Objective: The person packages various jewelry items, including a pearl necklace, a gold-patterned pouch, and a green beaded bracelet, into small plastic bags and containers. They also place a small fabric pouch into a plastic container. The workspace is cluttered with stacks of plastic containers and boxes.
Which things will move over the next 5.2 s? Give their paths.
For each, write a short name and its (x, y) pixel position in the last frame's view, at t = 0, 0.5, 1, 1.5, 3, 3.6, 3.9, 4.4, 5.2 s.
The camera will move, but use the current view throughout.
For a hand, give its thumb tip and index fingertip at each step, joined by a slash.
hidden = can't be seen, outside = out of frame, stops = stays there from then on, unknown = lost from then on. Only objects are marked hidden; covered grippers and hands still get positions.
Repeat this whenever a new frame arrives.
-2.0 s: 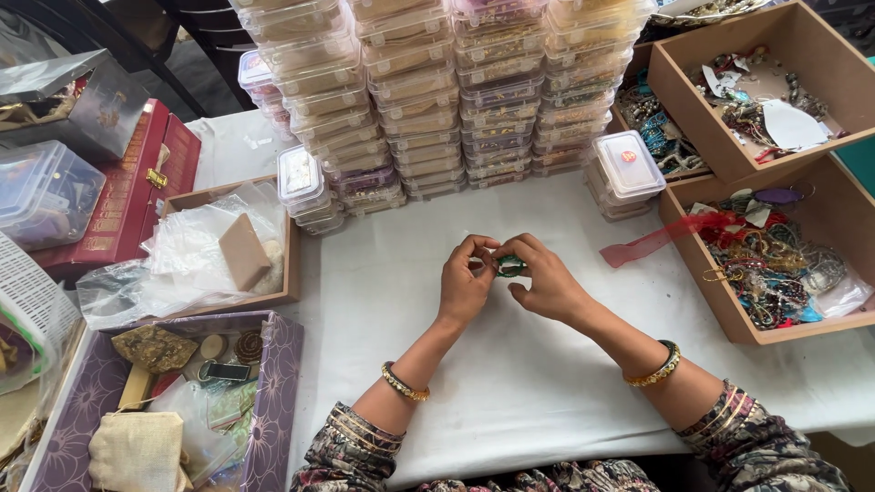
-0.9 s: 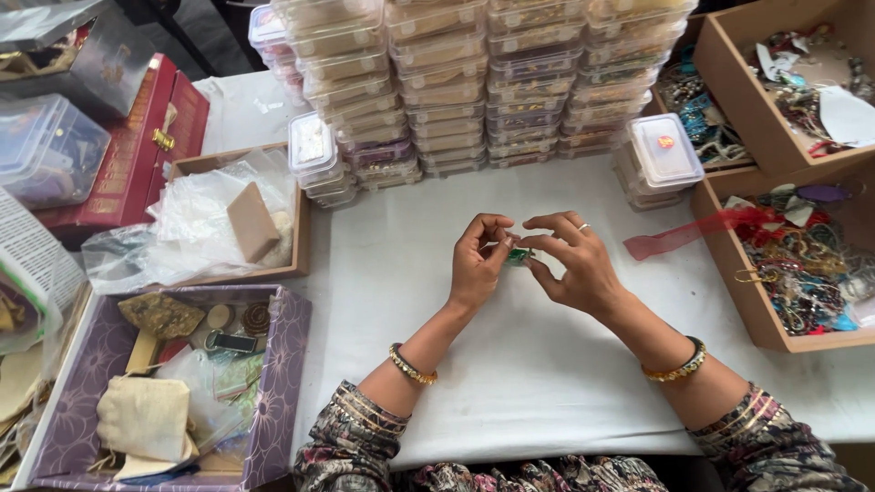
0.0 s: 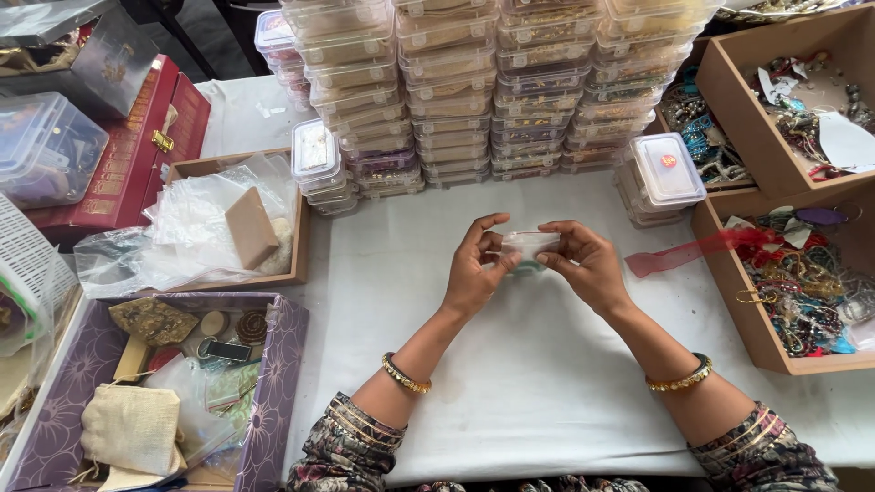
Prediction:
left hand: (516, 251)/(510, 222) (506, 241)/(502, 234) (513, 257)/(519, 238) (510, 253)/(514, 241) (513, 249)/(502, 221) (518, 257)/(507, 211) (512, 253)/(514, 221) (510, 251)/(519, 243) (516, 259)/(526, 239)
right hand: (539, 257)/(542, 226) (543, 251)/(551, 235) (542, 259)/(542, 240) (540, 257)/(541, 240) (544, 263)/(533, 250) (541, 252)/(539, 226) (531, 264)/(532, 236) (535, 258)/(542, 251) (527, 260)/(529, 223)

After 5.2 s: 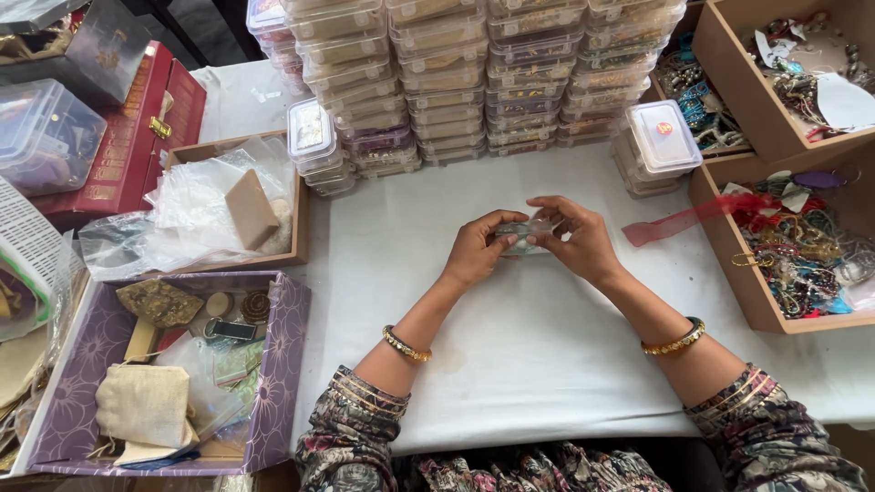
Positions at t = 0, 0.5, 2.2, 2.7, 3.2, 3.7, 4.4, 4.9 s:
small clear bag with green beaded bracelet: (522, 236) (518, 242) hidden hidden (567, 218) (528, 236) (526, 235) (525, 225)
clear plastic container with red sticker: hidden hidden hidden hidden outside (453, 325) (434, 325) (434, 325)
beige fabric drawstring pouch: (18, 372) (18, 372) (18, 372) (18, 372) (18, 372) (18, 372) (20, 375) outside
left hand: (516, 239)/(525, 219) (505, 236)/(503, 218) outside (101, 491)/(55, 466) outside (453, 343)/(467, 280) (17, 417)/(21, 383) outside
right hand: (527, 240)/(527, 203) (517, 249)/(513, 228) unknown

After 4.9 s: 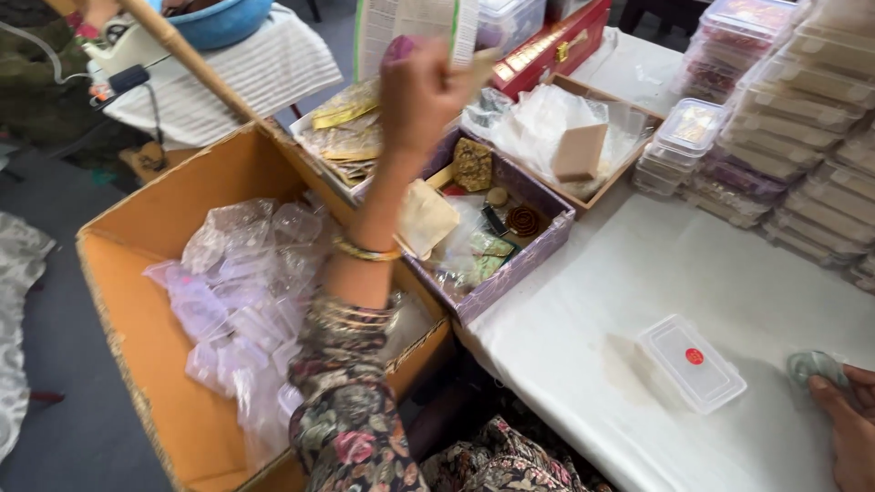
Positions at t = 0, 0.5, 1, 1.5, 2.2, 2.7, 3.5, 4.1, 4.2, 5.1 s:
small clear bag with green beaded bracelet: (815, 372) outside (857, 383) outside (860, 384) (829, 378) (829, 385) (828, 373) (822, 372) hidden
beige fabric drawstring pouch: (473, 71) (788, 268) (762, 318) (778, 328) (742, 301) (772, 317) (768, 347) (806, 374) (801, 375) (824, 378)
left hand: (466, 65)/(455, 75) (802, 313)/(838, 304) (753, 377)/(772, 363) (753, 297)/(763, 294) (751, 356)/(774, 337) (781, 350)/(813, 337) (797, 373)/(842, 365) (793, 352)/(830, 339) (792, 353)/(828, 338) (814, 365)/(818, 352)
right hand: (818, 382)/(840, 379) (874, 392)/outside (851, 387)/(868, 382) outside (854, 387)/(870, 382) (841, 384)/(829, 372) (824, 384)/(849, 396) (812, 397)/(865, 387) (807, 397)/(850, 390) (828, 387)/outside

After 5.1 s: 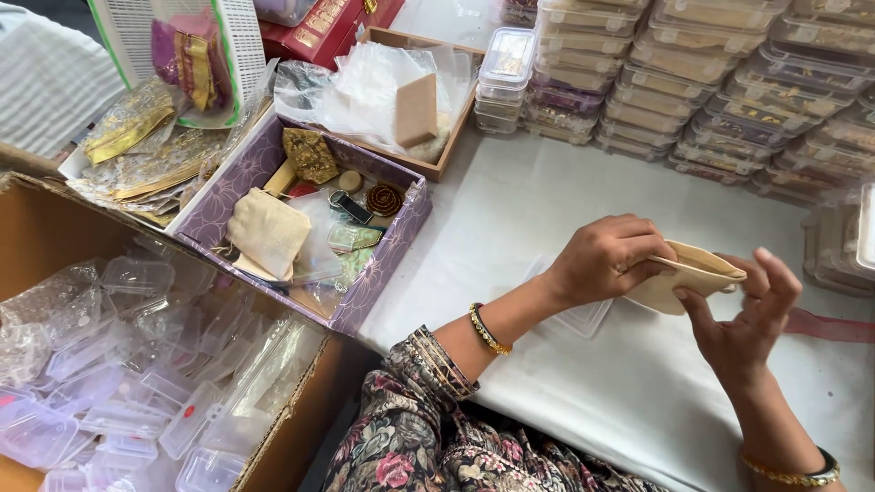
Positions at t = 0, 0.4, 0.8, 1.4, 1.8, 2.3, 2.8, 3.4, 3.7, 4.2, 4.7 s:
beige fabric drawstring pouch: (680, 277) (678, 268) (687, 271) (678, 259) (671, 265) (653, 268) (676, 264) (672, 265) (675, 267) (682, 258) (686, 261)
left hand: (669, 271)/(668, 259) (664, 258)/(658, 252) (647, 232)/(644, 223) (638, 247)/(651, 260) (644, 262)/(663, 242) (648, 233)/(641, 242) (661, 277)/(695, 217) (621, 265)/(670, 244) (619, 251)/(662, 236) (638, 241)/(660, 236) (654, 255)/(664, 241)
right hand: (683, 290)/(745, 267) (692, 277)/(693, 267) (721, 273)/(754, 252) (686, 280)/(706, 247) (679, 284)/(692, 252) (653, 297)/(669, 260) (681, 281)/(696, 249) (714, 279)/(723, 250) (689, 287)/(718, 241) (703, 291)/(698, 266) (704, 275)/(711, 263)

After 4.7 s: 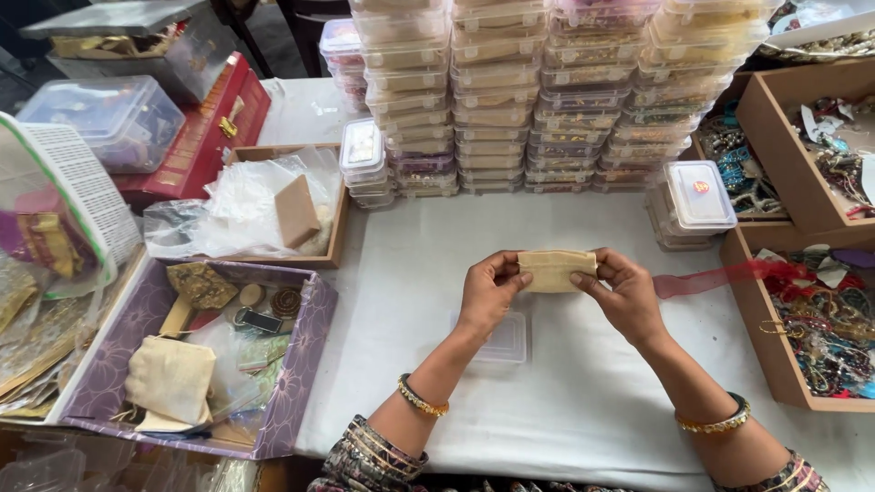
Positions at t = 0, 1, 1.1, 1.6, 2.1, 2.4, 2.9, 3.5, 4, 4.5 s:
clear plastic container with red sticker: (494, 338) (494, 338) (494, 338) (494, 338) (494, 338) (494, 338) (494, 338) (494, 338) (494, 338) (483, 309)
beige fabric drawstring pouch: (556, 271) (555, 295) (555, 297) (556, 300) (555, 299) (557, 298) (556, 296) (559, 298) (565, 297) (566, 322)
left hand: (530, 275)/(534, 260) (526, 293)/(537, 245) (525, 294)/(536, 247) (547, 301)/(539, 244) (537, 294)/(539, 242) (528, 290)/(527, 241) (541, 286)/(541, 279) (540, 286)/(533, 281) (546, 286)/(546, 268) (463, 333)/(483, 267)
right hand: (574, 277)/(576, 265) (567, 311)/(572, 268) (566, 318)/(570, 278) (574, 311)/(578, 292) (572, 307)/(584, 289) (574, 304)/(581, 286) (580, 294)/(581, 282) (577, 300)/(575, 271) (570, 299)/(573, 278) (574, 326)/(566, 306)

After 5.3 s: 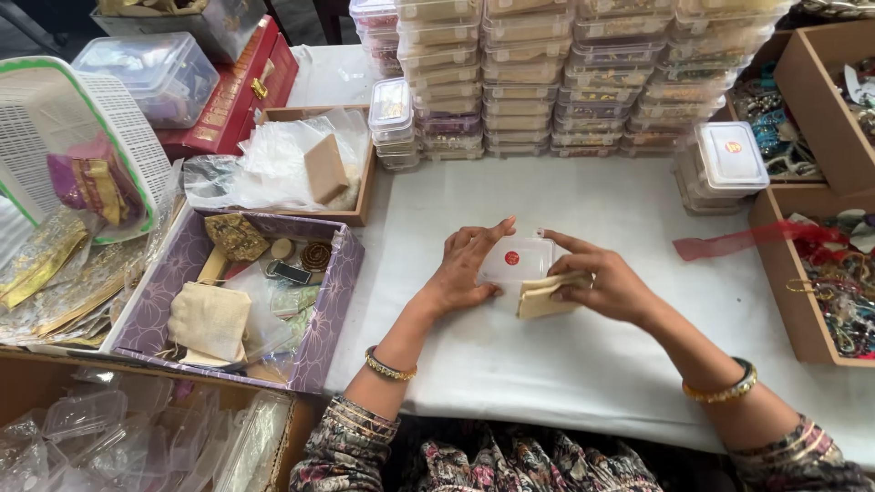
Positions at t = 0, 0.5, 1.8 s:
beige fabric drawstring pouch: (551, 295) (563, 312) (538, 272)
left hand: (499, 297)/(511, 220) (496, 293)/(519, 248) (477, 275)/(507, 215)
right hand: (559, 299)/(552, 282) (575, 313)/(565, 300) (553, 273)/(556, 266)

